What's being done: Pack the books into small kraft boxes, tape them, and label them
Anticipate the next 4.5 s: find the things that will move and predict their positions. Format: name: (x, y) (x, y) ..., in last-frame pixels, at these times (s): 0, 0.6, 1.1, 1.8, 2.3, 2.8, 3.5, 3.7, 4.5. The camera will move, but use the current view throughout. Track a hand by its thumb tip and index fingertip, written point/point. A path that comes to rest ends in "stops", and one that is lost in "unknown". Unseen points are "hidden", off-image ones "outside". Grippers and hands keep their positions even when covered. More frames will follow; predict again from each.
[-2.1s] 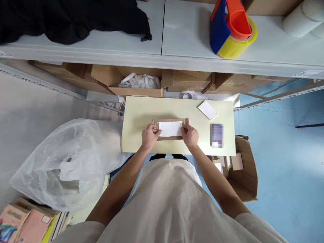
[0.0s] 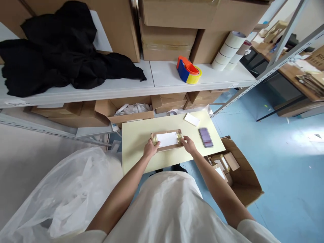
white adhesive label: (167, 139) (171, 142) (238, 159) (259, 170) hidden hidden hidden hidden hidden
small taped kraft box: (167, 140) (172, 142) (241, 158) (258, 171) hidden hidden hidden hidden hidden
left hand: (159, 141)/(153, 140) (162, 142)/(156, 138) (233, 152)/(224, 143) (248, 160)/(243, 151) (178, 163)/(175, 158) (103, 232)/(100, 223) outside outside unknown
right hand: (182, 139)/(183, 137) (187, 144)/(187, 140) (256, 173)/(252, 170) (266, 176)/(266, 174) (203, 155)/(199, 154) (127, 196)/(122, 193) outside outside outside

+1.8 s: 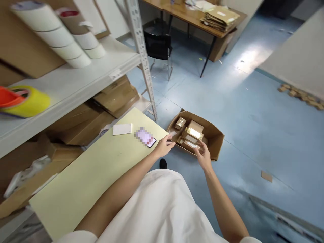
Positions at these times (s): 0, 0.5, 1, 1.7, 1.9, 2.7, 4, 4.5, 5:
small pink illustrated book: outside outside outside outside outside outside outside outside (75, 211)
left hand: (175, 144)/(172, 135) (91, 220)/(92, 211) outside outside outside unknown
right hand: (195, 148)/(199, 141) (119, 185)/(123, 179) outside outside outside outside outside outside (47, 198)/(61, 194)

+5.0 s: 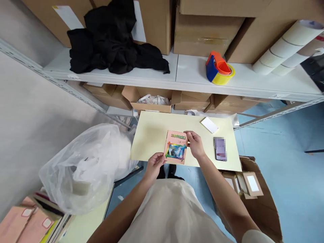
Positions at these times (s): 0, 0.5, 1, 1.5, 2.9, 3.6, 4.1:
small pink illustrated book: (176, 147) (176, 142) (177, 137) (185, 138) (183, 138) (179, 142) (178, 143)
left hand: (165, 156)/(165, 156) (165, 150)/(166, 149) (161, 144)/(173, 145) (175, 148)/(174, 146) (167, 145)/(171, 144) (170, 151)/(171, 150) (167, 149)/(166, 140)
right hand: (188, 131)/(184, 133) (191, 132)/(187, 130) (192, 130)/(192, 129) (196, 127)/(194, 125) (194, 128)/(193, 125) (189, 144)/(190, 138) (188, 146)/(189, 140)

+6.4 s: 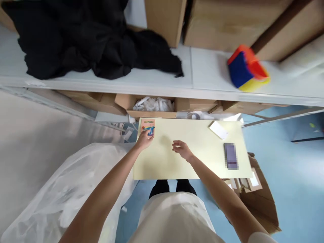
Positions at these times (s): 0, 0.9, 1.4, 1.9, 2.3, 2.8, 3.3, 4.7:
orange and blue tape dispenser with yellow tape: (248, 69) (252, 72) (264, 122) (215, 149) (215, 146) (216, 145) (224, 147) (184, 222)
left hand: (154, 138)/(153, 133) (251, 70)/(239, 71) (250, 133)/(241, 115) (209, 155)/(205, 147) (210, 153)/(205, 145) (212, 156)/(207, 149) (197, 169)/(190, 163) (85, 219)/(86, 213)

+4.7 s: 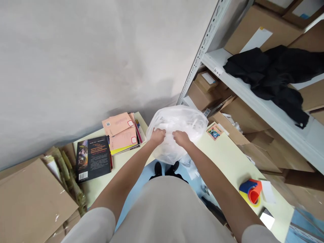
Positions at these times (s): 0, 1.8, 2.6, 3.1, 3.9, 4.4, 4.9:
white foam wrapping sheet: (171, 134) (202, 131) (201, 130) (237, 119) (250, 162) (232, 168) (224, 165)
left hand: (164, 137)/(167, 135) (174, 139)/(173, 130) (178, 113)/(166, 106) (165, 126)/(162, 122) (222, 125)/(221, 121) (215, 142)/(212, 128) (208, 143)/(207, 131)
right hand: (175, 138)/(172, 137) (218, 128)/(219, 109) (218, 146)/(215, 129) (266, 123)/(263, 127) (298, 183)/(297, 181) (253, 190)/(252, 185) (240, 184)/(248, 180)

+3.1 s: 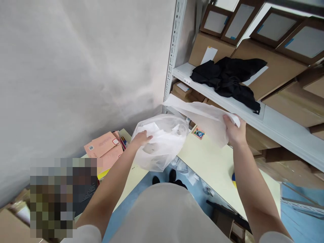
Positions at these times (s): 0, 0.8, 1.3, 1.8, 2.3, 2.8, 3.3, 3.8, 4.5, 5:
small pink illustrated book: (199, 132) (199, 132) (199, 132) (199, 132) (199, 132) (199, 132) (200, 132) (214, 157) (213, 170) (214, 169)
white foam wrapping sheet: (205, 117) (227, 151) (219, 161) (213, 160) (205, 160) stops
left hand: (151, 136)/(147, 133) (199, 125)/(198, 122) (200, 141)/(195, 129) (195, 143)/(192, 132) (194, 160)/(194, 147) (198, 141)/(192, 133) unknown
right hand: (225, 116)/(226, 119) (263, 158)/(264, 157) (241, 176)/(240, 172) (230, 174)/(237, 168) (210, 175)/(218, 170) (209, 150)/(212, 148) (205, 134)/(203, 134) (222, 164)/(221, 161) (221, 181)/(222, 177) (223, 176)/(222, 175)

